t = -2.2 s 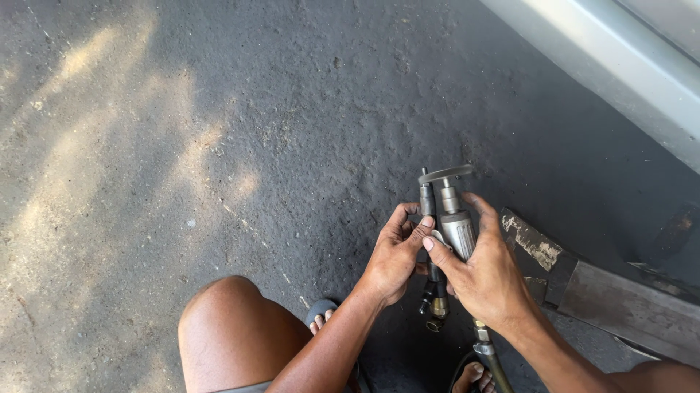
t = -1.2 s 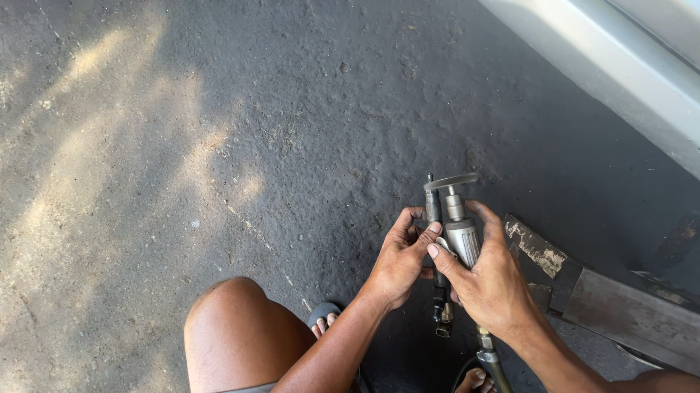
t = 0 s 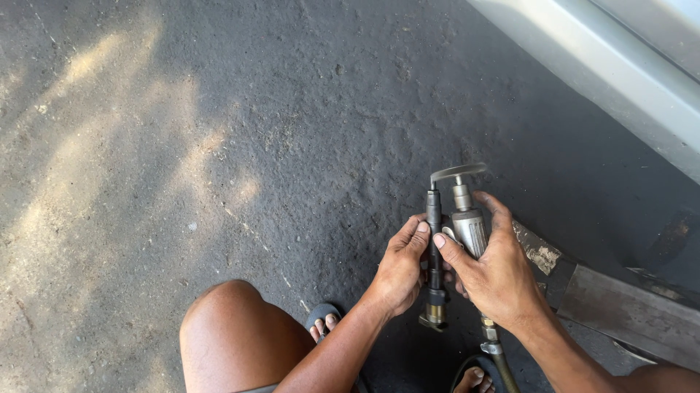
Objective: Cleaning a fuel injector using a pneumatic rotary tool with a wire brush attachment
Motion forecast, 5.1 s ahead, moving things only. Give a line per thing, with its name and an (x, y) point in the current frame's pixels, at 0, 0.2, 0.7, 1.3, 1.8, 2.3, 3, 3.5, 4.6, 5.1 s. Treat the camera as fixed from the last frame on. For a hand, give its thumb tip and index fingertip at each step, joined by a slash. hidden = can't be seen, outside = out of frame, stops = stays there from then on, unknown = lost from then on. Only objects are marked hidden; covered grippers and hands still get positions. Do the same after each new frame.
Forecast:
dark metal fuel injector: (434, 253) (426, 251) (417, 240) (420, 236) (414, 227) (388, 203) (359, 189) (355, 190) (355, 188) (366, 190)
pneumatic rotary tool with wire brush wheel: (469, 231) (465, 234) (453, 244) (456, 244) (447, 252) (437, 267) (461, 265) (466, 269) (458, 276) (444, 269)
left hand: (427, 224)/(444, 224) (417, 218)/(434, 218) (402, 207)/(408, 217) (409, 208)/(413, 212) (400, 199)/(404, 203) (373, 180)/(385, 187) (335, 156)/(360, 149) (317, 154)/(361, 136) (323, 152)/(361, 137) (342, 155)/(382, 144)
right hand: (438, 239)/(471, 196) (435, 241)/(467, 200) (424, 255)/(453, 210) (424, 257)/(454, 210) (419, 266)/(451, 215) (410, 283)/(438, 231) (433, 285)/(452, 225) (436, 291)/(462, 221) (428, 298)/(451, 229) (415, 291)/(434, 237)

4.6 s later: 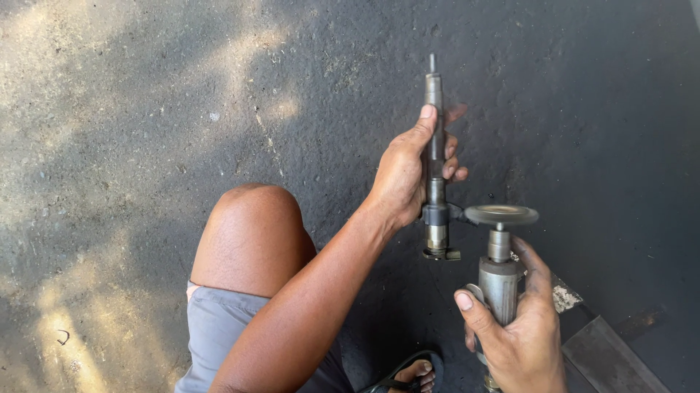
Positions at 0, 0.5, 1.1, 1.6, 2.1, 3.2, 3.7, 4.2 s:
dark metal fuel injector: (435, 158) (447, 166) (449, 176) (468, 194) (504, 213) (478, 216) (470, 230) (471, 234)
pneumatic rotary tool with wire brush wheel: (499, 286) (480, 274) (476, 274) (517, 276) (566, 297) (524, 252) stops
left hand: (430, 107)/(467, 111) (448, 119)/(485, 128) (450, 131)/(483, 135) (485, 164)/(507, 152) (523, 228)/(536, 204) (503, 216)/(495, 202) (495, 210)/(502, 182) (497, 209)/(501, 186)
right hand: (461, 294)/(508, 241) (446, 282)/(479, 240) (441, 281)/(470, 245) (476, 283)/(512, 245) (516, 303)/(568, 254) (501, 245)/(513, 229) (497, 242)/(508, 229) (493, 242)/(504, 230)

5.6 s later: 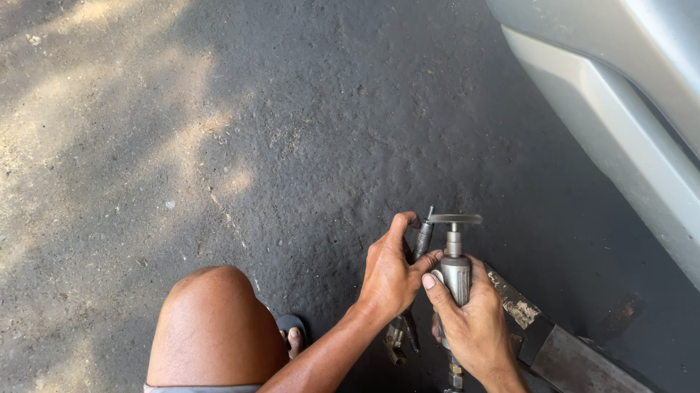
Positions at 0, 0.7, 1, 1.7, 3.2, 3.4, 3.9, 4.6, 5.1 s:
dark metal fuel injector: (411, 275) (408, 278) (408, 279) (415, 278) (414, 274) (413, 274) (409, 269) (398, 256) (377, 230)
pneumatic rotary tool with wire brush wheel: (455, 278) (450, 279) (448, 280) (465, 275) (468, 272) (469, 271) (459, 275) (460, 286) (429, 307)
left hand: (440, 254)/(420, 225) (436, 258)/(416, 228) (434, 259)/(416, 228) (438, 264)/(423, 235) (432, 246)/(432, 230) (431, 244)/(433, 231) (421, 235)/(424, 218) (391, 206)/(404, 213) (358, 189)/(363, 196)
right hand: (427, 279)/(440, 263) (422, 281)/(433, 267) (419, 284)/(431, 267) (435, 274)/(448, 260) (440, 272)/(453, 257) (440, 272)/(454, 256) (431, 278)/(445, 263) (429, 293)/(444, 260) (401, 315)/(411, 284)

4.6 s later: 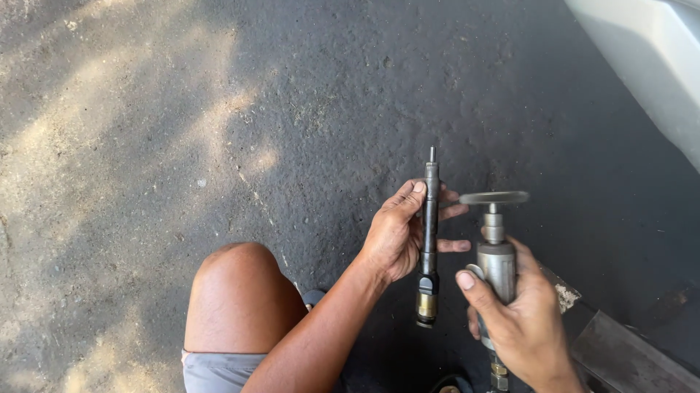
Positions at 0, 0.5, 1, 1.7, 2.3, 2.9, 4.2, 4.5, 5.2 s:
dark metal fuel injector: (430, 236) (408, 209) (394, 203) (391, 200) (391, 201) (378, 194) stops
pneumatic rotary tool with wire brush wheel: (497, 269) (461, 289) (450, 298) (442, 295) (437, 299) (454, 290) (450, 281) (451, 280) (442, 289)
left hand: (423, 184)/(437, 191) (388, 167)/(393, 173) (376, 159)/(384, 162) (380, 158)/(376, 160) (380, 159)/(374, 160) (352, 154)/(345, 163) (354, 160)/(355, 165) (361, 161)/(359, 166) (377, 155)/(389, 157)
right hand: (462, 275)/(479, 241) (432, 296)/(443, 265) (417, 312)/(432, 270) (412, 310)/(427, 267) (409, 313)/(425, 268) (422, 305)/(440, 260) (419, 291)/(447, 249) (420, 290)/(447, 249) (411, 303)/(434, 259)

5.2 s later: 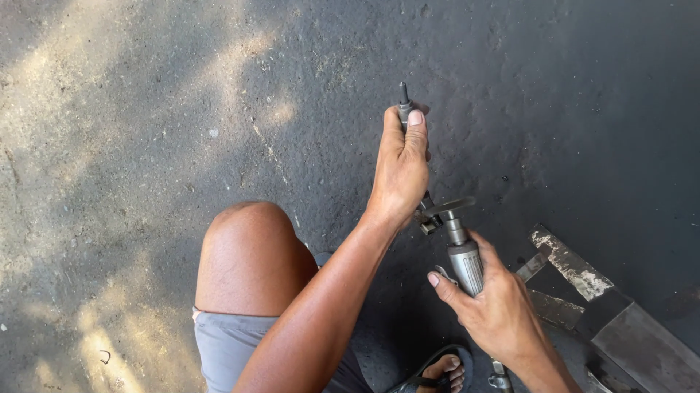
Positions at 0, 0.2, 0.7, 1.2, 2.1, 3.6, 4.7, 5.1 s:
dark metal fuel injector: (413, 162) (413, 160) (412, 159) (423, 167) (421, 164) (466, 147) (452, 203) (476, 192)
pneumatic rotary tool with wire brush wheel: (466, 265) (467, 265) (461, 267) (462, 263) (464, 270) (491, 230) (505, 262) (534, 266)
left hand: (416, 115)/(428, 119) (417, 112)/(427, 121) (422, 111)/(426, 122) (440, 122)/(443, 130) (439, 118)/(442, 114) (393, 130)/(410, 126) (432, 140)/(454, 152) (489, 208)/(486, 191)
right hand: (433, 277)/(460, 234) (435, 276)/(462, 234) (430, 276)/(458, 236) (430, 274)/(459, 232) (435, 278)/(460, 237) (446, 228)/(491, 208) (480, 268)/(490, 231) (493, 270)/(518, 229)

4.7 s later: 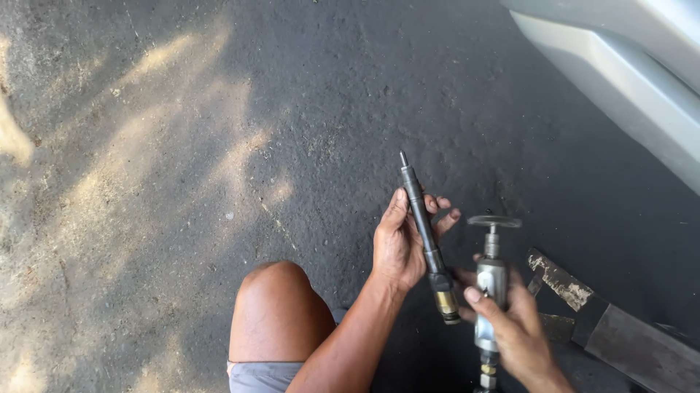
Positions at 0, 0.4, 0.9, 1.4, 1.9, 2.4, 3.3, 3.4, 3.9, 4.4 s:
dark metal fuel injector: (428, 239) (447, 226) (449, 248) (445, 249) (452, 251) (452, 252) (452, 257) stops
pneumatic rotary tool with wire brush wheel: (491, 284) (510, 282) (485, 263) (505, 264) (484, 257) (489, 252) (483, 252) (484, 252) stops
left hand: (401, 191)/(419, 198) (459, 238)/(456, 224) (457, 254)/(460, 249) (453, 256)/(450, 241) (460, 263)/(456, 257) (459, 264)/(457, 258) (458, 272)/(450, 266) (455, 274)/(448, 265) (457, 276)/(447, 266) (461, 274)/(454, 264)
right hand: (469, 293)/(475, 259) (475, 292)/(492, 252) (452, 265)/(468, 260) (472, 267)/(490, 256) (461, 255)/(470, 253) (461, 249)/(474, 248) stops

